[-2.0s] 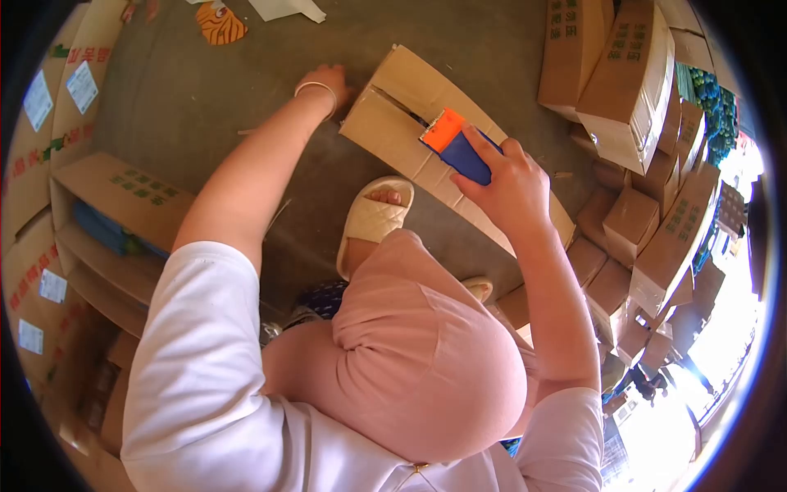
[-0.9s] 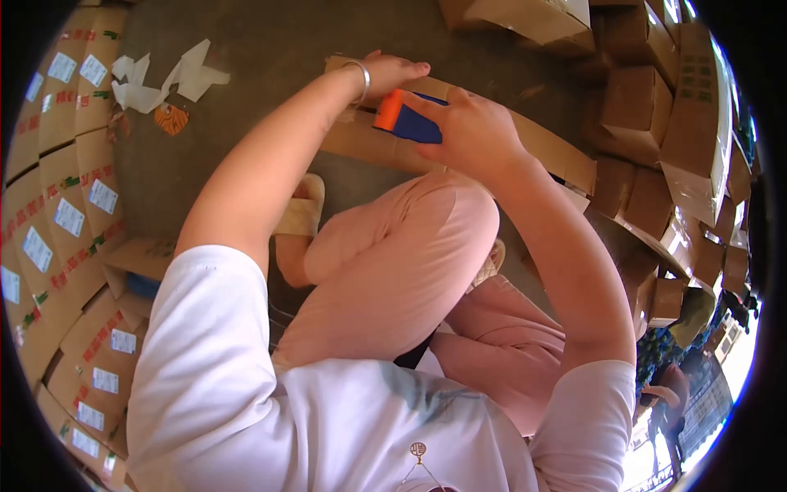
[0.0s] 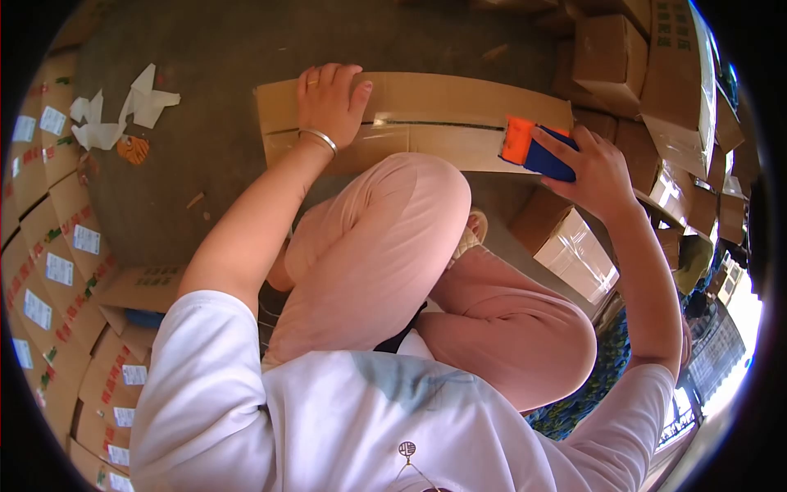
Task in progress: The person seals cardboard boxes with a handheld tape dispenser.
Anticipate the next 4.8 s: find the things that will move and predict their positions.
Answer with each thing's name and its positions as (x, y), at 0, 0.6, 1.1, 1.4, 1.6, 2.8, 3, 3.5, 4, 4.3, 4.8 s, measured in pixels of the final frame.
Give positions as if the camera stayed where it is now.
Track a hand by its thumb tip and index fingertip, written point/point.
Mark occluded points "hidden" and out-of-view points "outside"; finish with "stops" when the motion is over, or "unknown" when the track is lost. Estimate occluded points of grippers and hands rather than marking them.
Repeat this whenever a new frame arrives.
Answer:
blue and orange tape dispenser: (537, 149) (517, 130) (434, 115) (454, 116) (491, 123) (508, 126) (519, 113) (554, 206) (575, 253) (575, 269) (533, 228)
long cardboard box with green print: (412, 122) (418, 119) (361, 106) (360, 107) (365, 112) (403, 110) (403, 106) (362, 89) (373, 129) (385, 137) (416, 180)
left hand: (365, 86)/(358, 72) (367, 80)/(355, 69) (287, 57)/(282, 53) (394, 61)/(385, 59) (394, 70)/(384, 60) (468, 97)/(465, 68) (468, 95)/(465, 66) (301, 40)/(266, 26) (297, 217)/(278, 168) (354, 197)/(329, 136) (448, 210)/(447, 196)
right hand: (555, 181)/(537, 131) (532, 157)/(518, 111) (441, 145)/(427, 94) (474, 143)/(450, 99) (502, 155)/(484, 108) (517, 141)/(504, 115) (528, 139)/(526, 128) (546, 218)/(573, 190) (561, 266)/(593, 251) (556, 284)/(592, 270) (521, 247)/(561, 214)

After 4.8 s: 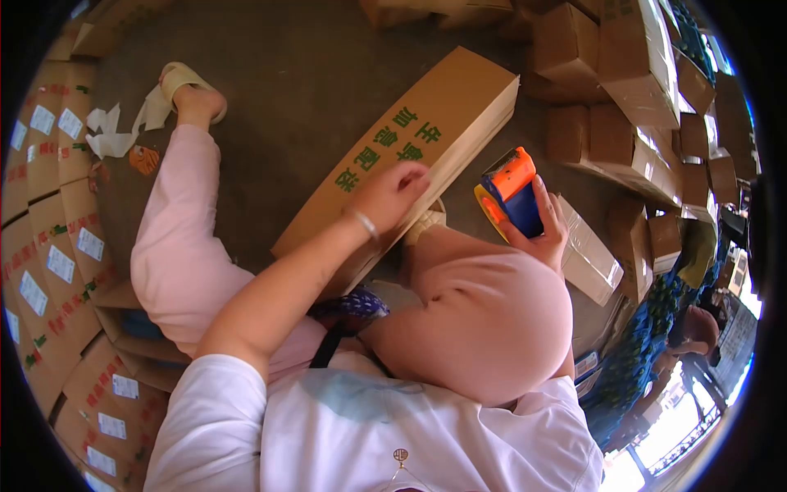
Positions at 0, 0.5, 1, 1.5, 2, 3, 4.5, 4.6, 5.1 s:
blue and orange tape dispenser: (513, 194) (496, 136) (523, 146) (510, 152) (457, 73) (476, 146) (457, 122) (462, 145) (577, 215)
long cardboard box with green print: (400, 172) (420, 147) (420, 147) (422, 144) (399, 137) (401, 126) (386, 90) (384, 100) (391, 169)
left hand: (429, 189)/(429, 180) (455, 86)/(465, 110) (389, 50)/(379, 63) (442, 55)/(439, 76) (445, 140)/(421, 80) (411, 92)/(385, 56) (395, 114)/(407, 41) (400, 121)/(415, 51) (359, 207)/(359, 128)
right hand: (506, 219)/(535, 172) (497, 172)/(508, 114) (529, 179)/(534, 129) (508, 179)/(520, 136) (458, 91)/(463, 55) (472, 172)/(486, 134) (452, 133)/(461, 106) (456, 133)/(463, 113) (583, 210)/(601, 185)

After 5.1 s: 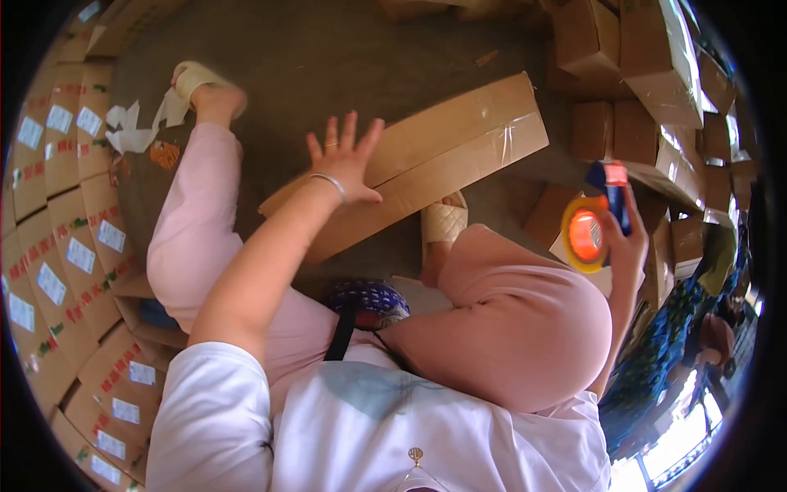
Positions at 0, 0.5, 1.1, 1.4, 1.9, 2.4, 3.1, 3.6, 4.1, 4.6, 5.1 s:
blue and orange tape dispenser: (599, 215) (649, 338) (384, 273) (387, 260) (364, 266) (398, 289) (324, 225) (372, 257) (379, 234) (349, 235) (279, 133)
long cardboard box with green print: (412, 164) (416, 152) (442, 172) (442, 172) (442, 172) (442, 172) (407, 158) (399, 165) (390, 142) (370, 128) (346, 88)
left hand: (377, 202)/(377, 123) (361, 218)/(350, 146) (392, 217)/(401, 216) (362, 206)/(392, 209) (336, 195)/(359, 224) (328, 170)/(324, 178) (313, 181)/(310, 185) (344, 266)/(305, 212) (312, 220)/(288, 160) (309, 214)/(290, 155) (274, 166)/(246, 97)

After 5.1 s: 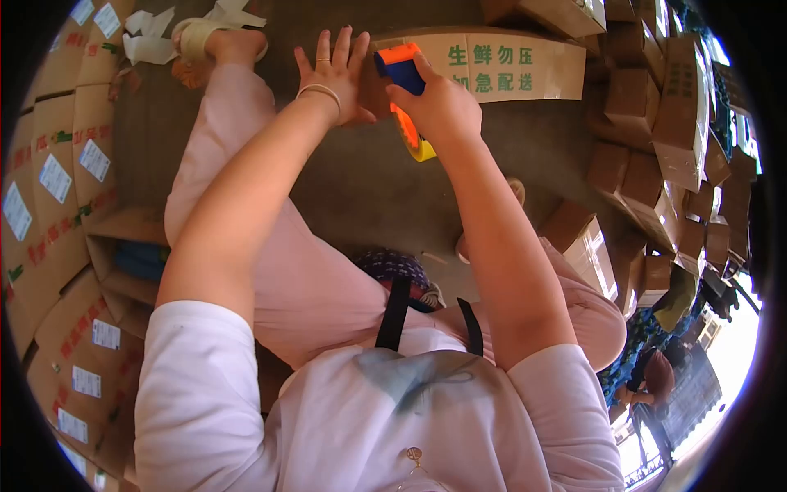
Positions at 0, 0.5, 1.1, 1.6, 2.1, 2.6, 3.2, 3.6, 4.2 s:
blue and orange tape dispenser: (405, 84) (414, 164) (408, 146) (593, 214) (596, 147) (581, 130) hidden (685, 279) (648, 238)
long cardboard box with green print: (465, 69) (462, 64) (469, 66) (478, 128) (482, 125) (471, 119) (702, 81) hidden hidden
long cardboard box with green print: (129, 244) (129, 244) (129, 244) (129, 244) (129, 244) (129, 244) (129, 244) (129, 244) (171, 267)
left hand: (363, 114)/(363, 33) (352, 89)/(361, 13) (354, 91)/(363, 18) (371, 176)/(381, 136) (339, 102)/(322, 97) (318, 103)/(343, 112) (558, 74)/(586, 94) (515, 69)/(533, 14) (222, 260)/(207, 254)
right hand: (391, 93)/(423, 56) (401, 187)/(430, 154) (393, 126)/(402, 115) (587, 222)/(598, 180) (610, 139)/(601, 134) (602, 125)/(585, 121) unknown

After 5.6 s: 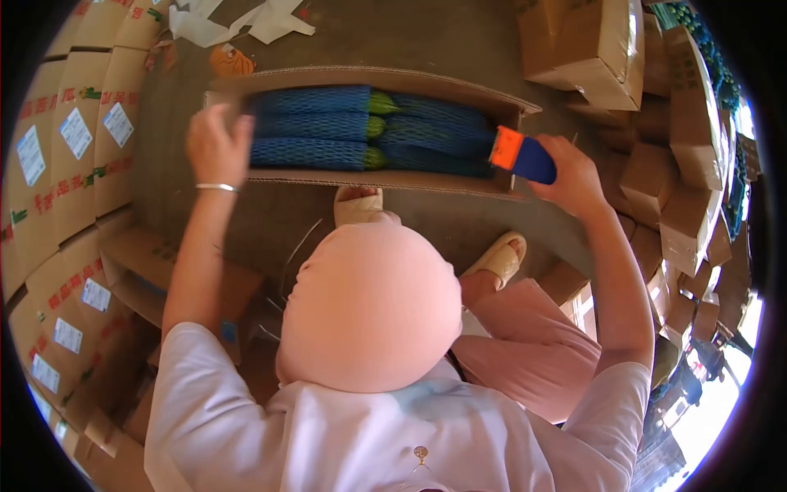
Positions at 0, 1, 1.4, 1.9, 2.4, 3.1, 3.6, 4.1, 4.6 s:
blue and orange tape dispenser: (523, 156) (450, 130) (373, 131) (370, 138) (371, 161) (387, 94) (396, 98) (250, 132) (270, 136)
long cardboard box with green print: (371, 130) (366, 122) (363, 124) (358, 122) (353, 132) (347, 129) (343, 128) (339, 127) (285, 136)
left hand: (246, 118)/(227, 109) (281, 138)/(260, 125) (284, 133)/(265, 90) (309, 92)/(310, 45) (315, 178)/(307, 110) (317, 172)/(315, 114) (282, 170)/(262, 119) (282, 169)/(264, 129) (225, 131)/(247, 127)
right hand: (538, 180)/(540, 141) (454, 163)/(471, 112) (383, 156)/(401, 121) (380, 168)/(397, 130) (385, 187)/(391, 140) (392, 118)/(409, 78) (397, 120)/(416, 78) (268, 152)/(254, 106) (286, 160)/(265, 110)

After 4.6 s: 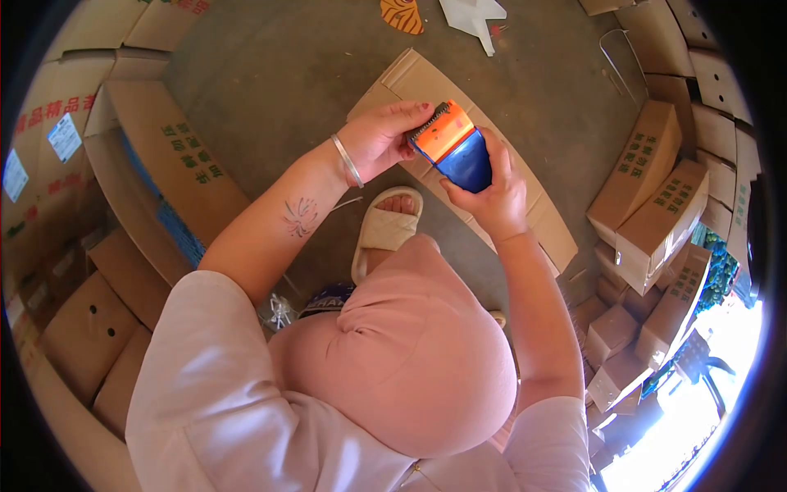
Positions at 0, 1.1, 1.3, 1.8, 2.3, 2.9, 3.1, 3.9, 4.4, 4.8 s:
blue and orange tape dispenser: (453, 149) (445, 137) (446, 140) (534, 234) (535, 237) (563, 286) (560, 284) (572, 320) (555, 386) (533, 389)
long cardboard box with green print: (470, 166) (467, 158) (467, 160) (476, 173) (488, 189) (506, 209) (519, 217) (474, 179) (522, 231) (531, 235)
left hand: (418, 101)/(436, 118) (377, 82)/(365, 90) (409, 64)/(387, 77) (422, 84)/(389, 60) (516, 188)/(533, 165) (547, 241)/(565, 220) (544, 238)/(565, 219) (393, 80)/(369, 43) (418, 186)/(429, 133) (480, 198)/(528, 156)
right hand: (443, 180)/(477, 128) (441, 173)/(463, 120) (440, 172)/(459, 121) (527, 254)/(538, 216) (530, 265)/(542, 225) (560, 308)/(571, 280) (555, 300)/(566, 276) (563, 334)/(578, 312) (546, 390)/(569, 385) (517, 397)/(537, 394)

